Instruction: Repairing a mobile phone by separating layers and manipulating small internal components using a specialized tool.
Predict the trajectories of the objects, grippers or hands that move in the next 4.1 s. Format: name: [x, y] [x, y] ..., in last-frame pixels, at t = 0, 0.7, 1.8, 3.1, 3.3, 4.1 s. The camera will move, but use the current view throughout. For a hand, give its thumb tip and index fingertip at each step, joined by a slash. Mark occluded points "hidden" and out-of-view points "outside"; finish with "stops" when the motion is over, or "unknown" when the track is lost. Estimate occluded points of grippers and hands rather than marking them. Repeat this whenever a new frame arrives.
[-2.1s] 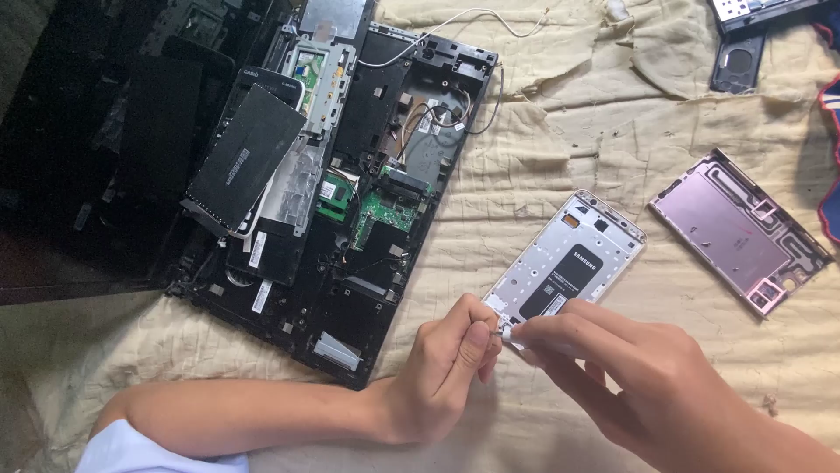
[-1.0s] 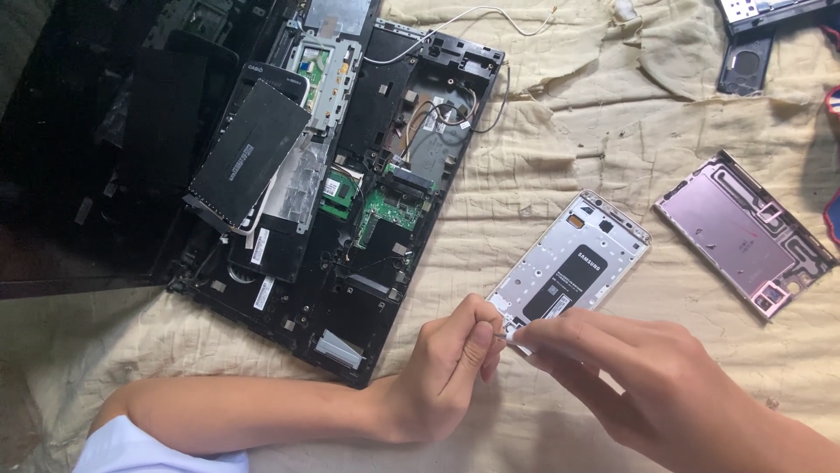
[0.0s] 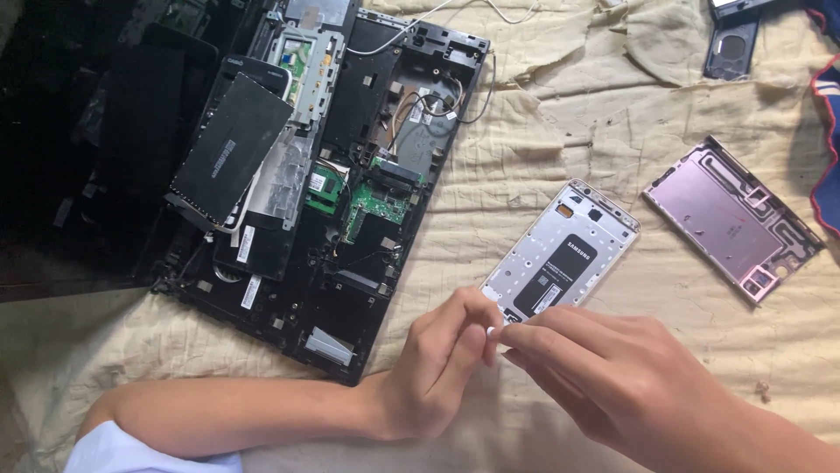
white precision screwdriver: [495, 332] [545, 299] [534, 350] hidden hidden hidden
opened Samsung phone: [556, 265] [556, 265] [544, 250] stops
left hand: [481, 328]/[501, 329] [517, 370]/[486, 277] [518, 359]/[505, 282] [520, 359]/[502, 282] [522, 358]/[502, 281] [521, 366]/[529, 304]
right hand: [527, 368]/[507, 343] [576, 317]/[553, 296] [557, 383]/[545, 355] [564, 390]/[556, 373] [569, 395]/[550, 366] [555, 387]/[548, 364]

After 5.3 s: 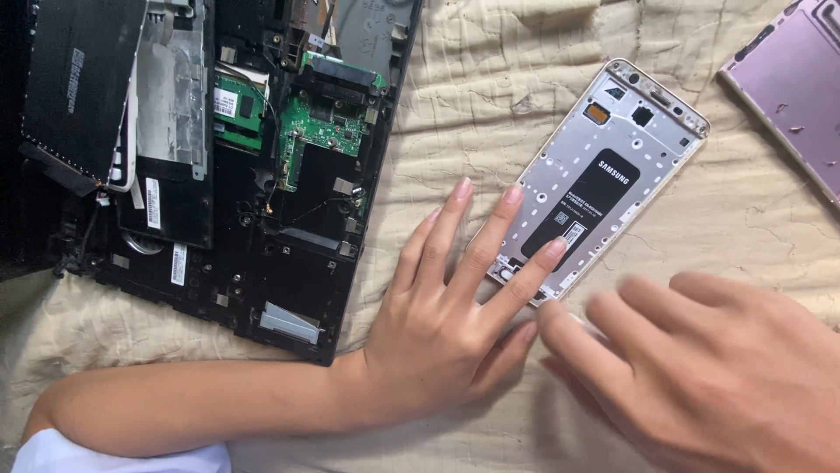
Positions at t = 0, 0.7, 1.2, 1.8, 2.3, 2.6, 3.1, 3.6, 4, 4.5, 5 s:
white precision screwdriver: hidden [547, 315] [560, 312] [559, 311] [558, 311] hidden hidden hidden [544, 288] [547, 290] [550, 292]
opened Samsung phone: [593, 185] [595, 182] [597, 182] [599, 187] [602, 189] [606, 186] [613, 173] stops
left hand: [537, 322]/[557, 242] [539, 320]/[557, 240] [539, 320]/[556, 238] [542, 328]/[563, 243] [545, 332]/[564, 247] [546, 332]/[566, 246] [547, 325]/[560, 235] [528, 321]/[543, 226] [537, 311]/[537, 221] [540, 323]/[539, 227] [537, 325]/[543, 233]
right hand: [561, 350]/[566, 300] [584, 367]/[556, 323] [592, 359]/[566, 316] [590, 336]/[581, 304] [617, 366]/[599, 317] [599, 355]/[566, 287] [591, 357]/[561, 277] [567, 343]/[528, 266] [589, 326]/[556, 281] [582, 356]/[572, 331] [564, 346]/[553, 315]

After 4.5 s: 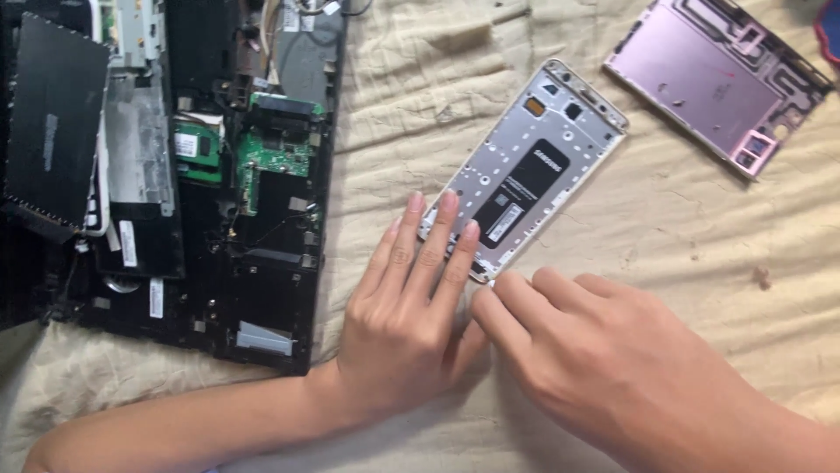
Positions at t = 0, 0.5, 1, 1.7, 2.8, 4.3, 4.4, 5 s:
white precision screwdriver: [496, 285] [497, 285] [498, 285] [826, 172] outside [798, 192] [799, 191] [832, 172]
left hand: [489, 311]/[471, 226] [489, 315]/[475, 231] [495, 313]/[476, 228] [506, 327]/[530, 266] [468, 423]/[478, 412] [510, 372]/[501, 333] [509, 380]/[499, 330] [505, 357]/[499, 329]
right hand: [527, 333]/[513, 311] [514, 329]/[500, 302] [519, 338]/[497, 299] [832, 170]/[820, 153] outside/[839, 163] [830, 185]/[790, 173] [829, 188]/[792, 173] outside/[804, 133]

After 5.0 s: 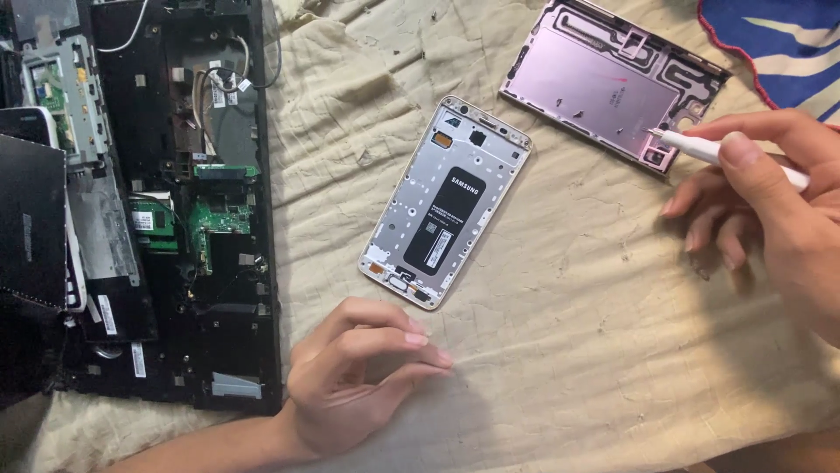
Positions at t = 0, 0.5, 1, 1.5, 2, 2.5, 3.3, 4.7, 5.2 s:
white precision screwdriver: [728, 156] [705, 157] [728, 155] [573, 343] [516, 370] [521, 362] [516, 365] [460, 383] [448, 375]
left hand: [442, 368]/[418, 342] [429, 352]/[399, 357] [428, 346]/[403, 355] [455, 391]/[452, 355] [444, 390]/[443, 377] [440, 380]/[435, 370] [440, 377]/[429, 373] [439, 386]/[431, 383] [437, 380]/[428, 377]
right hand: [737, 143]/[699, 124] [711, 146]/[677, 132] [736, 141]/[695, 124] [584, 362]/[553, 342] [528, 392]/[496, 376] [532, 384]/[504, 366] [529, 386]/[497, 364] [527, 438]/[463, 395] [514, 432]/[453, 384]

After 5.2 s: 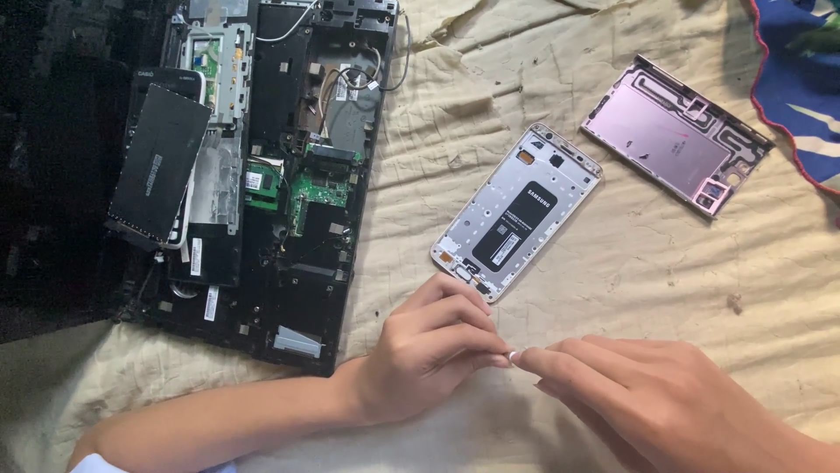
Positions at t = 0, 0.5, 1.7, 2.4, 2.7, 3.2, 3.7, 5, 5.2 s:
white precision screwdriver: [516, 356] [594, 279] hidden hidden hidden hidden hidden hidden hidden
opened Samsung phone: [516, 213] [516, 213] [520, 174] [525, 166] [525, 166] [534, 164] [528, 184] [535, 160] [535, 157]
left hand: [506, 358]/[503, 351] [493, 320]/[474, 258] [492, 313]/[484, 255] [495, 315]/[485, 251] [493, 314]/[484, 256] [494, 317]/[472, 269] [494, 318]/[474, 256] [494, 315]/[478, 265] [494, 318]/[479, 264]
right hand: [569, 415]/[525, 359] [592, 299]/[573, 284] [492, 254]/[462, 226] [505, 254]/[475, 232] [470, 252]/[467, 223] [440, 243]/[452, 226] [480, 257]/[449, 225] [472, 255]/[469, 237] [484, 252]/[469, 234]

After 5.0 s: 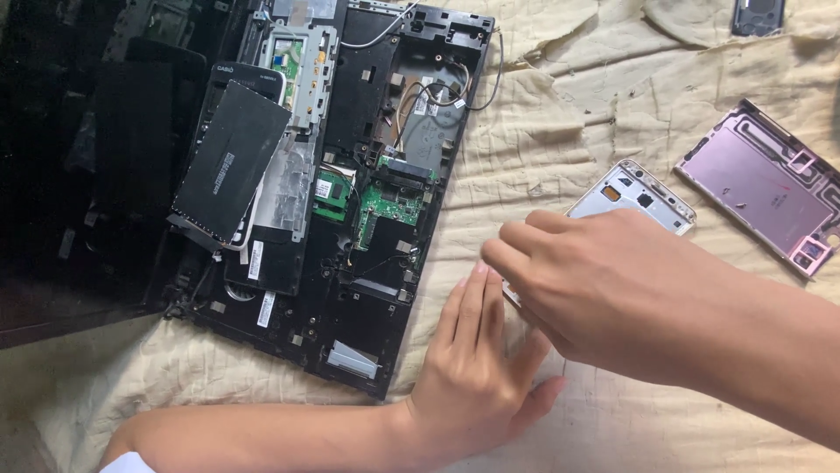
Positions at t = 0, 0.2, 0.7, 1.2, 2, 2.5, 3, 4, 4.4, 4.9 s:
white precision screwdriver: hidden hidden hidden hidden hidden hidden hidden outside outside [828, 340]
opened Samsung phone: [614, 206] [614, 203] [615, 205] [612, 208] [611, 226] [617, 207] [610, 227] [576, 267] stops
left hand: [561, 366]/[543, 309] [560, 369]/[545, 309] [560, 371]/[547, 302] [554, 371]/[539, 300] [557, 369]/[534, 301] [555, 376]/[546, 300] [550, 372]/[533, 304] [548, 382]/[552, 305] [550, 390]/[556, 319] [529, 394]/[554, 331]
right hand: [538, 298]/[538, 280] [549, 296]/[538, 276] [552, 296]/[527, 270] [532, 297]/[539, 278] [511, 302]/[516, 273] [512, 279]/[529, 260] [505, 299]/[516, 273] outside outside [829, 376]/[807, 352]

